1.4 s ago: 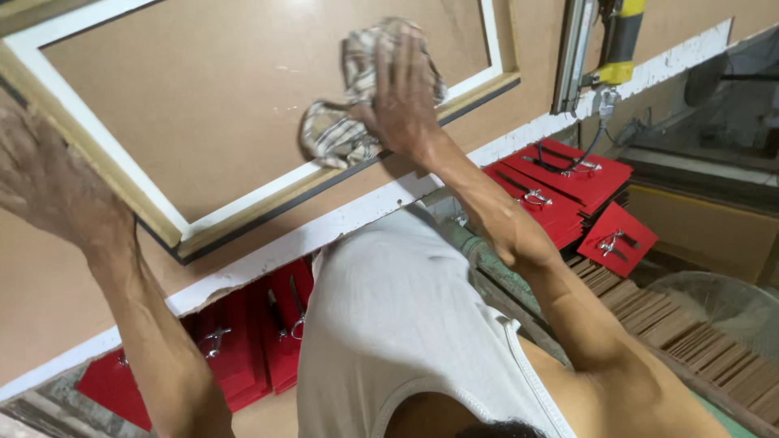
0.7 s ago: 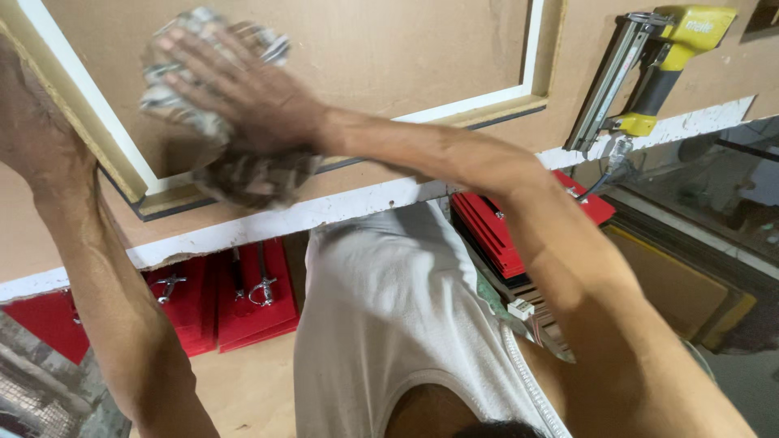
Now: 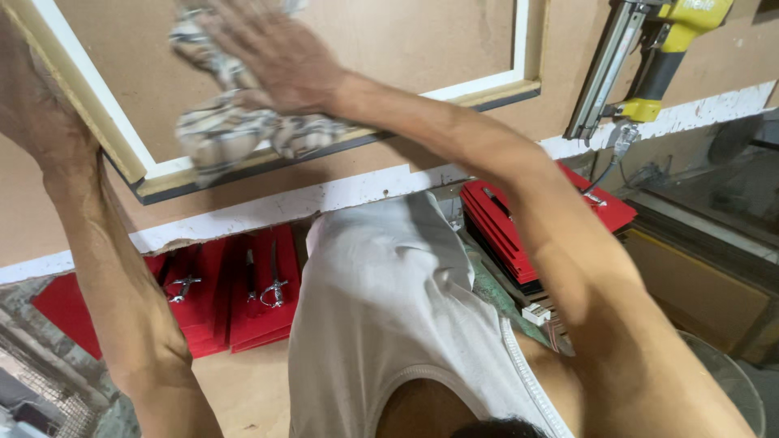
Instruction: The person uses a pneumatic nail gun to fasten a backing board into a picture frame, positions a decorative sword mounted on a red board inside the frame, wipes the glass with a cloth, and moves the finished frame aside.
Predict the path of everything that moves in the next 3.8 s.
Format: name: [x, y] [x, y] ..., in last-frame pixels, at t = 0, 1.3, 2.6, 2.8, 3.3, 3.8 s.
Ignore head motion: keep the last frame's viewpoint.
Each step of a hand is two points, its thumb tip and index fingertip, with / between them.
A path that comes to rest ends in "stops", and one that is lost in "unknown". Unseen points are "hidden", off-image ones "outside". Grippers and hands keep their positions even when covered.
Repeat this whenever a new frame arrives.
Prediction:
plaid cloth: [243, 97] outside stops
large red board with decorative sword and sheath: hidden hidden [600, 224] [621, 244] [657, 223] [590, 125]
left hand: [52, 56]/[40, 14] [413, 229]/[420, 223] [446, 225]/[435, 221] [453, 219]/[446, 214] [606, 259]/[621, 237] [522, 194]/[524, 158]
right hand: [241, 100]/[219, 13] [479, 240]/[483, 228] [615, 226]/[608, 231] [613, 274]/[617, 271] [571, 342]/[584, 334] [602, 268]/[633, 280]

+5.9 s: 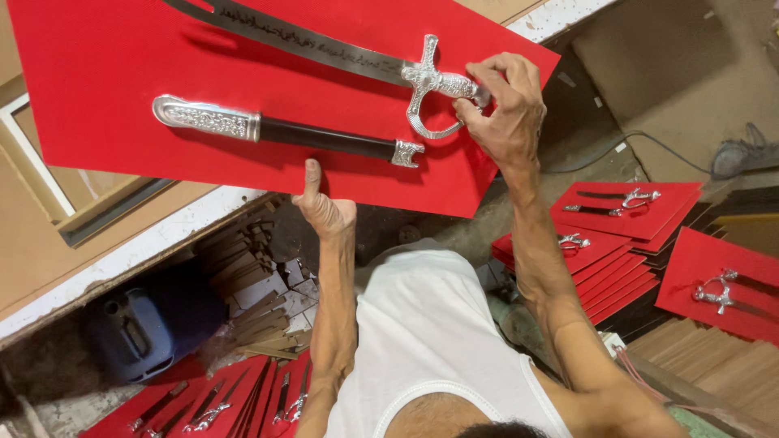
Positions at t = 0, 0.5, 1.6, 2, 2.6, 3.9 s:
large red board with decorative sword and sheath: [286, 91] [295, 98] [180, 76] [175, 132] [196, 150] [203, 127]
left hand: [315, 165]/[297, 148] [315, 167]/[297, 150] outside [29, 176]/[15, 154] [60, 185]/[50, 175] [54, 122]/[49, 111]
right hand: [462, 105]/[474, 68] [521, 73]/[557, 40] outside [376, 41]/[384, 40] [361, 69]/[352, 59] [372, 109]/[372, 65]

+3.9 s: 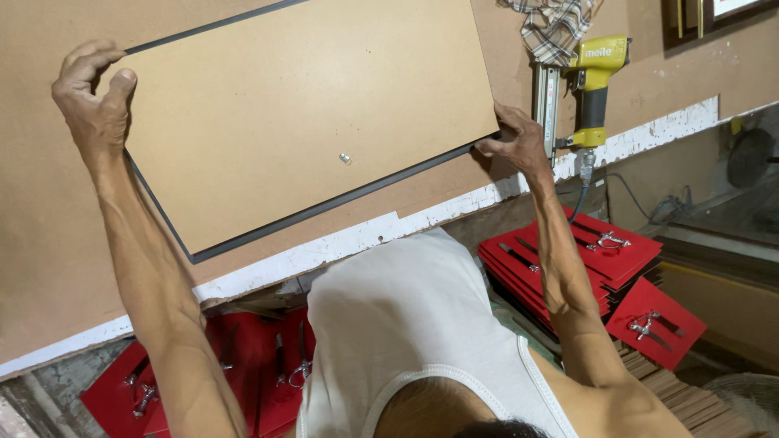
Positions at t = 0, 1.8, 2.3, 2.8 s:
yellow pneumatic nail gun: [584, 91] [569, 98] [558, 161] [546, 163]
left hand: [130, 75]/[113, 50] [446, 71]/[445, 41] unknown
right hand: [480, 145]/[494, 100] [567, 128]/[561, 109] [577, 180]/[572, 154] [566, 188]/[559, 143]

